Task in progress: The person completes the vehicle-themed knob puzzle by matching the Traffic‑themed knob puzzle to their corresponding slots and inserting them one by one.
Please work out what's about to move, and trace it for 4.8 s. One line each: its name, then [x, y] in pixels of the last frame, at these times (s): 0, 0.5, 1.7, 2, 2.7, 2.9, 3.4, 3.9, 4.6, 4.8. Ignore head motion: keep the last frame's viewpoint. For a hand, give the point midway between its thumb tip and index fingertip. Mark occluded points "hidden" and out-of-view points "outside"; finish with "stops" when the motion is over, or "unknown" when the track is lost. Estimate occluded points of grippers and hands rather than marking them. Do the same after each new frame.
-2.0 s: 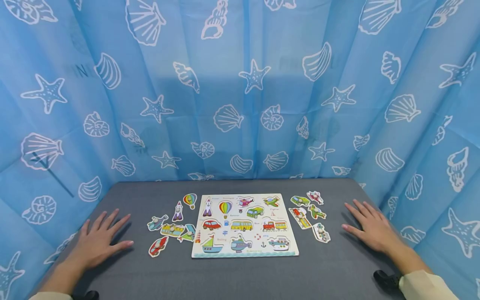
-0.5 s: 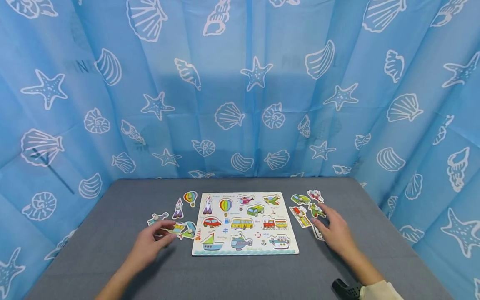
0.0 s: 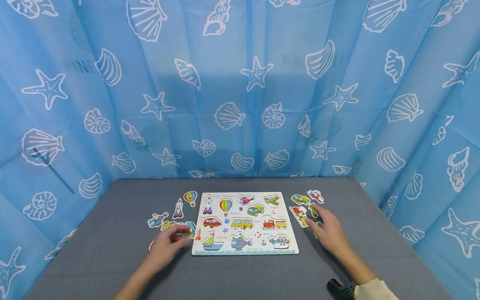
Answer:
red train puzzle piece: [300, 216] [300, 216] [297, 215] [294, 214] [282, 218] [279, 220] [273, 222] stops
left hand: [195, 235] [202, 232] [201, 234] [199, 233] [201, 236] [202, 237] [204, 241] stops
right hand: [314, 212] [310, 214] [305, 218] [303, 217] [291, 219] [288, 220] [281, 222] [278, 224] [283, 213] [288, 206]

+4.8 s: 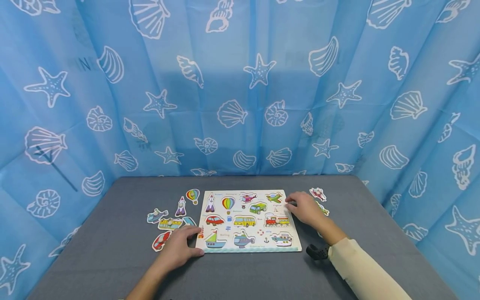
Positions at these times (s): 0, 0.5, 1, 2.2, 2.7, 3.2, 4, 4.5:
green truck puzzle piece: [303, 197] [303, 197] [301, 197] [282, 193] [269, 199] [262, 205] [258, 206] [257, 207]
right hand: [291, 204] [301, 195] [307, 196] [289, 193] [275, 199] [268, 205] [264, 206] [261, 209]

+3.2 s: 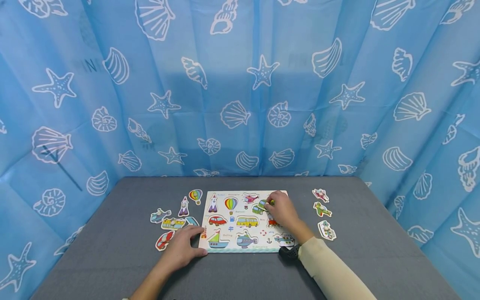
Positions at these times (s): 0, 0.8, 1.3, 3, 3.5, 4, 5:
pink helicopter puzzle piece: [321, 195] [321, 195] [321, 195] [321, 195] [321, 195] [319, 194] [308, 192]
right hand: [271, 205] [266, 206] [264, 209] [303, 189] [319, 192] [324, 195] [314, 194]

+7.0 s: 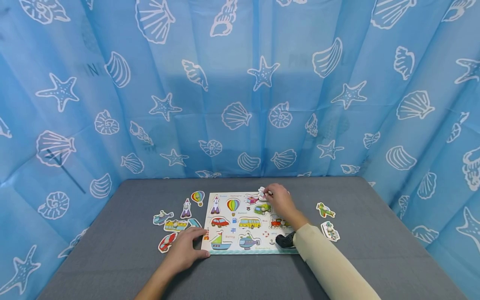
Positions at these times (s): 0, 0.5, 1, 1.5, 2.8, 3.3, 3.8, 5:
pink helicopter puzzle piece: [263, 193] [256, 196] [252, 198] stops
right hand: [269, 195] [262, 197] [257, 199] [255, 199] [280, 199] [304, 204] [322, 207] [325, 207]

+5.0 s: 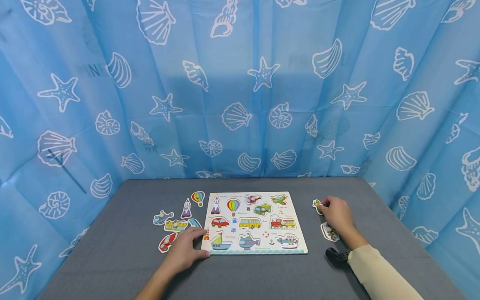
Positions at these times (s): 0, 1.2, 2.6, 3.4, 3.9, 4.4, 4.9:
green airplane puzzle piece: [319, 206] [292, 193] [277, 198] stops
right hand: [325, 207] [299, 193] [282, 197] [280, 198] [286, 192] [305, 202] [319, 216]

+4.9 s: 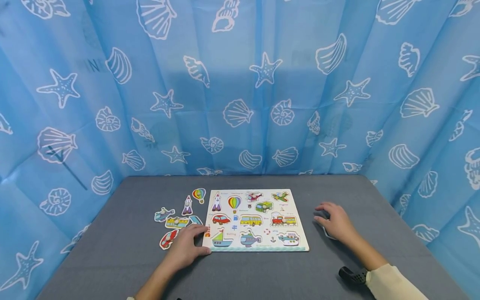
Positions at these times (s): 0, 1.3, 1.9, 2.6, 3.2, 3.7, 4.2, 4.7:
white ship puzzle piece: [329, 232] [329, 227] [323, 223] [311, 222] [300, 226] [290, 233] [286, 237] [285, 238]
right hand: [320, 214] [335, 227] [329, 225] [317, 224] [308, 227] [298, 233] [293, 237] [291, 239]

